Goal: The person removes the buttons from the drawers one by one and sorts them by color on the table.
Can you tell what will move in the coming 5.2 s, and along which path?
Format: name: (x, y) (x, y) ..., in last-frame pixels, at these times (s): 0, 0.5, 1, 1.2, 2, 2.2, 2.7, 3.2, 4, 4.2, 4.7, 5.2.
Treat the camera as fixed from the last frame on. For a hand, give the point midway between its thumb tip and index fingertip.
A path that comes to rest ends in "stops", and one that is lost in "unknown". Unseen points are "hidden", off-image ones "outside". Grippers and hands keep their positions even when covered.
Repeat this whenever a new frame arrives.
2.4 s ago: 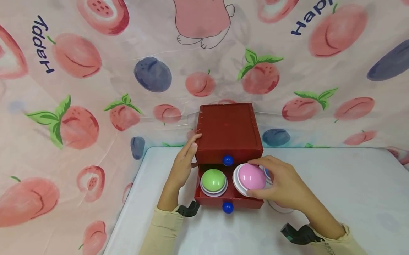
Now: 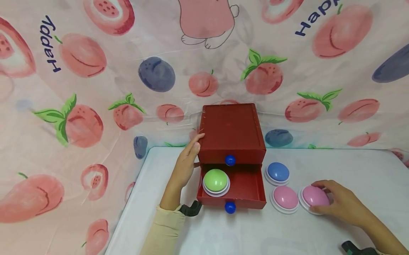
green button: (216, 182) (216, 182) (216, 182) (216, 182) (216, 182) (216, 182) (218, 184) (233, 184) (260, 181) (274, 185) (296, 203) (297, 228)
right hand: (310, 196) (307, 194) (267, 182) (246, 181) (213, 182) (214, 182) (219, 183) (232, 185) (259, 182) (271, 186) (292, 203) (294, 226)

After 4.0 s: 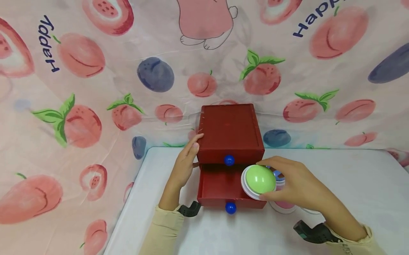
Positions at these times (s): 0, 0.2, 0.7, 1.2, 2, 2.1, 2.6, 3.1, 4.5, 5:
green button: (259, 181) (272, 185) (294, 202) (295, 227) stops
red drawer with blue knob: (231, 189) (231, 189) (231, 189) (231, 189) (231, 189) (231, 189) (231, 189) (231, 189) (230, 181) (230, 178)
right hand: (258, 182) (270, 186) (291, 203) (292, 225) (291, 230) (291, 230) (292, 225) (268, 201) (255, 183) (252, 179)

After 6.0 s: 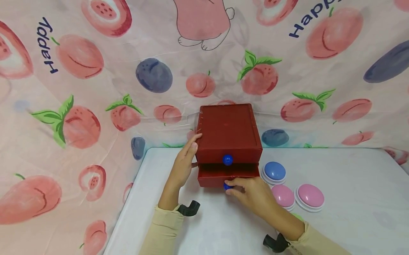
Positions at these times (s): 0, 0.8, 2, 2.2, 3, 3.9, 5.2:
red drawer with blue knob: hidden (226, 179) (228, 180) (228, 183) (229, 199) stops
right hand: (227, 188) (226, 174) (224, 185) (224, 190) (226, 221) (236, 190) (236, 191)

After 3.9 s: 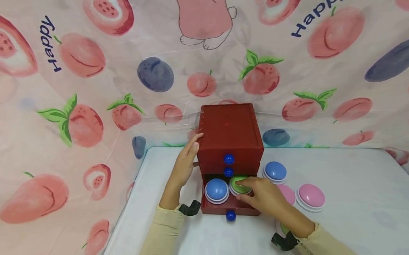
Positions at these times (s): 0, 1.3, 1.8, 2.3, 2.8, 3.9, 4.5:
green button: (240, 185) (240, 190) (241, 190) (242, 190) (249, 191) (313, 207) (330, 226)
right hand: (237, 190) (237, 191) (239, 190) (240, 190) (247, 190) (305, 207) (323, 224)

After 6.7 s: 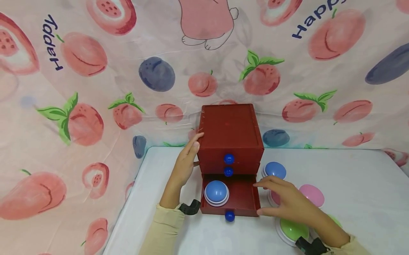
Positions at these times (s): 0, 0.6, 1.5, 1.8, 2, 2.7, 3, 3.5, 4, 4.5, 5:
blue button: (217, 192) (217, 192) (216, 193) (216, 193) (221, 192) (232, 192) (242, 190) (272, 179) (299, 166) (301, 168) (300, 170)
right hand: (255, 199) (224, 192) (214, 191) (215, 192) (218, 192) (229, 191) (239, 189) (268, 178) (295, 164) (299, 167) (298, 171)

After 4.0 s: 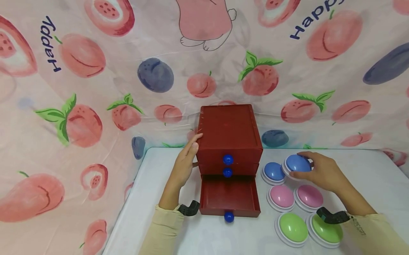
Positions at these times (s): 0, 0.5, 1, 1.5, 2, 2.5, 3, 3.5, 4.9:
red drawer with blue knob: (230, 198) (230, 198) (230, 198) (230, 198) (230, 198) (230, 198) (229, 198) (229, 193) (228, 186)
right hand: (294, 165) (298, 167) (297, 171) (296, 168) (268, 183) (248, 211) (248, 211) (247, 201) (225, 196)

